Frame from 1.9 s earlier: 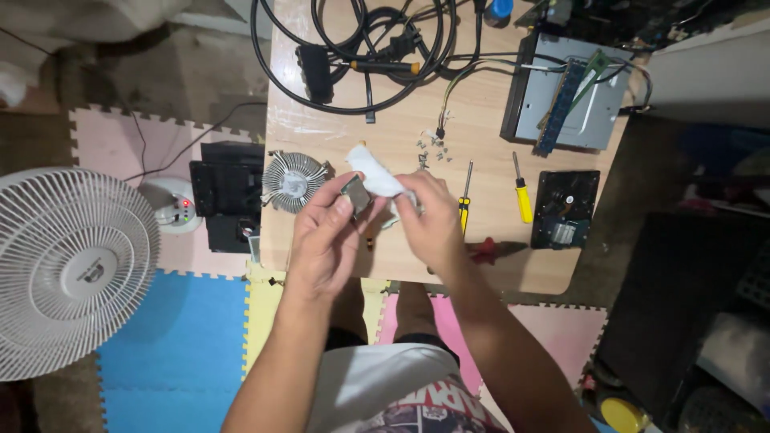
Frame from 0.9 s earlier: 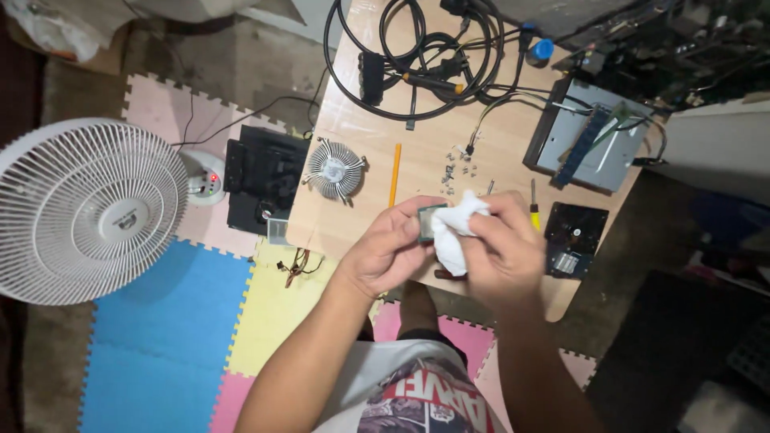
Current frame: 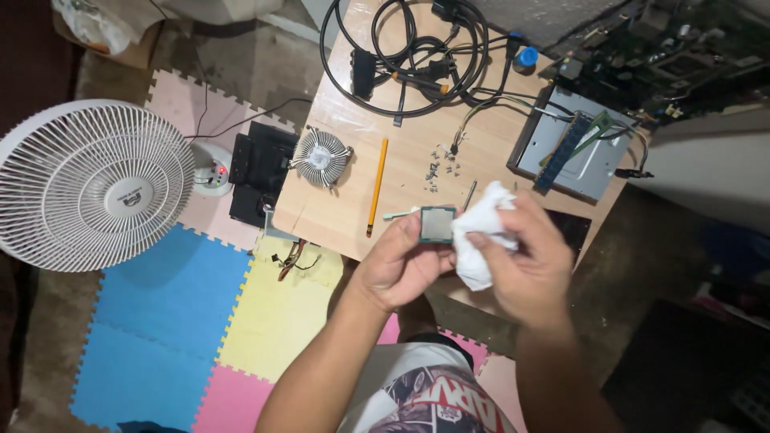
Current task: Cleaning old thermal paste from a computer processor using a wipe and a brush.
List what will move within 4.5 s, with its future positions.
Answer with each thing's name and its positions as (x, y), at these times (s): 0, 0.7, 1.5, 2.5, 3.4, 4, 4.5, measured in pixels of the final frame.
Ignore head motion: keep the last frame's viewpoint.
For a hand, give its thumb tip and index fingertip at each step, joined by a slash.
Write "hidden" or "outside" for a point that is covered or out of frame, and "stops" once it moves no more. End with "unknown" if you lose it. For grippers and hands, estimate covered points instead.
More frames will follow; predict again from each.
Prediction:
square computer processor: (437, 224) (425, 222) (426, 224) outside (158, 311) (90, 323) outside
white wipe: (481, 232) (482, 215) (502, 231) hidden (26, 410) outside outside
left hand: (407, 218)/(454, 213) (396, 217)/(443, 212) (396, 212)/(438, 196) outside (94, 262)/(194, 215) outside/(105, 228) outside
right hand: (474, 232)/(487, 214) (489, 216)/(490, 205) (507, 236)/(516, 212) unknown

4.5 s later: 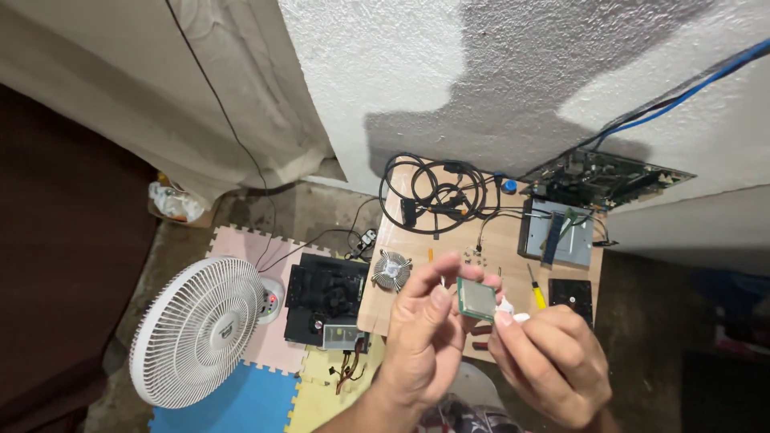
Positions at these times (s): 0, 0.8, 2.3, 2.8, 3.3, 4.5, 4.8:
square computer processor: (476, 300) (494, 311) (473, 289) (489, 297) (490, 300) (494, 322) (494, 328)
white wipe: (510, 312) (535, 316) (509, 322) (544, 310) (548, 342) (567, 311) (515, 338)
left hand: (438, 289)/(455, 264) (469, 318)/(503, 288) (471, 308)/(420, 228) (466, 306)/(443, 227) (461, 302)/(453, 228) (480, 347)/(443, 227) (490, 361)/(446, 228)
right hand: (492, 315)/(507, 315) (518, 322)/(533, 324) (525, 318)/(501, 299) (553, 288)/(547, 270) (540, 328)/(531, 302) (563, 309)/(583, 283) (527, 330)/(538, 311)

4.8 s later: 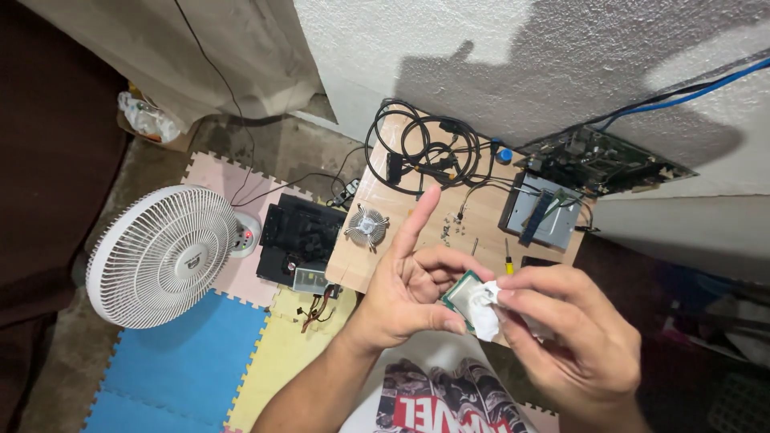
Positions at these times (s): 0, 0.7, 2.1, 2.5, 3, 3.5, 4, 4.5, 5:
square computer processor: (466, 297) (473, 277) (472, 300) (473, 303) (474, 305) (473, 285) (427, 234) (438, 249) (428, 248)
white wipe: (486, 309) (455, 295) (508, 325) (507, 330) (507, 329) (497, 305) (511, 249) (442, 296) (411, 247)
left hand: (456, 330)/(431, 190) (464, 308)/(422, 191) (456, 325)/(423, 188) (459, 331)/(427, 194) (460, 334)/(429, 195) (463, 317)/(425, 199) (430, 254)/(396, 179) (436, 257)/(414, 192) (422, 249)/(426, 234)
right hand: (498, 302)/(514, 285) (475, 305)/(482, 285) (510, 355)/(507, 324) (495, 356)/(498, 330) (486, 358)/(490, 325) (492, 308)/(483, 284) (516, 245)/(515, 234) (464, 283)/(455, 265) (443, 257)/(441, 234)

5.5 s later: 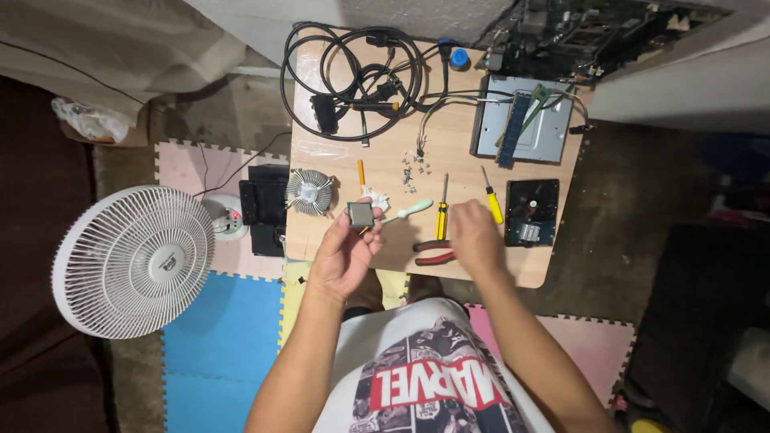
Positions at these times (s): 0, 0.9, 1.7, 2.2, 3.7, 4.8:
square computer processor: (360, 214) (378, 255) (320, 269) (262, 281) (177, 283) (155, 308)
mint green toothbrush: (407, 212) (474, 221) (431, 233) (440, 267) (366, 204) (400, 198)
left hand: (342, 216)/(365, 202) (344, 264)/(380, 231) (285, 274)/(332, 236) (242, 310)/(270, 231) (212, 315)/(152, 249) (192, 334)/(48, 235)
right hand: (453, 215)/(454, 210) (468, 280)/(465, 254) (396, 300)/(380, 285) (346, 348)/(355, 313) (241, 292)/(222, 259) (267, 279)/(252, 240)

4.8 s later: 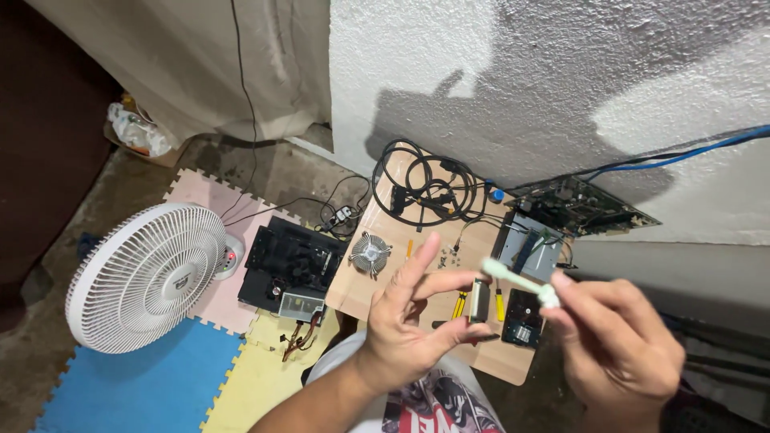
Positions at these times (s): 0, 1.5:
square computer processor: (479, 301) (510, 344)
mint green toothbrush: (523, 283) (597, 386)
left hand: (472, 327)/(432, 236) (490, 354)/(513, 309)
right hand: (546, 303)/(568, 276) (622, 416)/(634, 379)

